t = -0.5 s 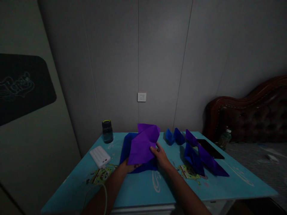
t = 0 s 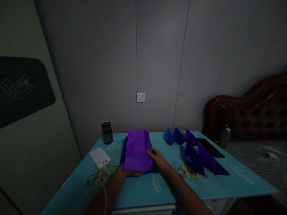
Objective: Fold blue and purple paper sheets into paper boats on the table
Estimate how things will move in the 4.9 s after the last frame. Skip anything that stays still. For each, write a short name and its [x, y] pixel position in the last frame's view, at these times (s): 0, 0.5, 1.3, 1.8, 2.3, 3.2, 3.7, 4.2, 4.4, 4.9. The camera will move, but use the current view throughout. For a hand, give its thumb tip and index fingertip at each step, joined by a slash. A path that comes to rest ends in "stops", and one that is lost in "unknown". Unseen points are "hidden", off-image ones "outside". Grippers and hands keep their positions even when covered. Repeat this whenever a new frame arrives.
creased purple paper sheet: [138, 151] [149, 140] [149, 159] [150, 163] [144, 153] [140, 139] [146, 143] [145, 151] [141, 153] [142, 157]
right hand: [148, 152]/[145, 147] [155, 146]/[155, 142] [155, 145]/[155, 141] [158, 142]/[156, 142] [152, 149]/[149, 147] [151, 124]/[152, 128] [154, 121]/[155, 123] [141, 131]/[143, 132] [140, 131]/[141, 132] [130, 143]/[129, 139]

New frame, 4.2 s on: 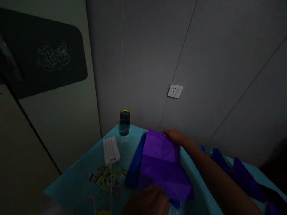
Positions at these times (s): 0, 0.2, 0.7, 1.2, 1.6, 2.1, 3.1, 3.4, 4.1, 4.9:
creased purple paper sheet: [162, 164] [157, 163] [156, 168] [154, 168] [154, 162] [154, 158] [153, 161] stops
large dark blue paper boat: outside outside outside outside outside outside outside [242, 211] [164, 144] [170, 160]
left hand: [164, 200]/[167, 195] [163, 200]/[162, 176] [164, 204]/[165, 183] [159, 198]/[164, 183] [155, 188]/[159, 177] [163, 171]/[161, 159] [168, 162]/[167, 152] [166, 160]/[166, 154] unknown
right hand: [163, 135]/[164, 136] [161, 134]/[161, 134] [146, 144]/[146, 138] [143, 145]/[144, 137] [156, 153]/[159, 145] [159, 203]/[160, 179] outside/[166, 203] outside [168, 170]/[165, 164] [170, 171]/[175, 163]

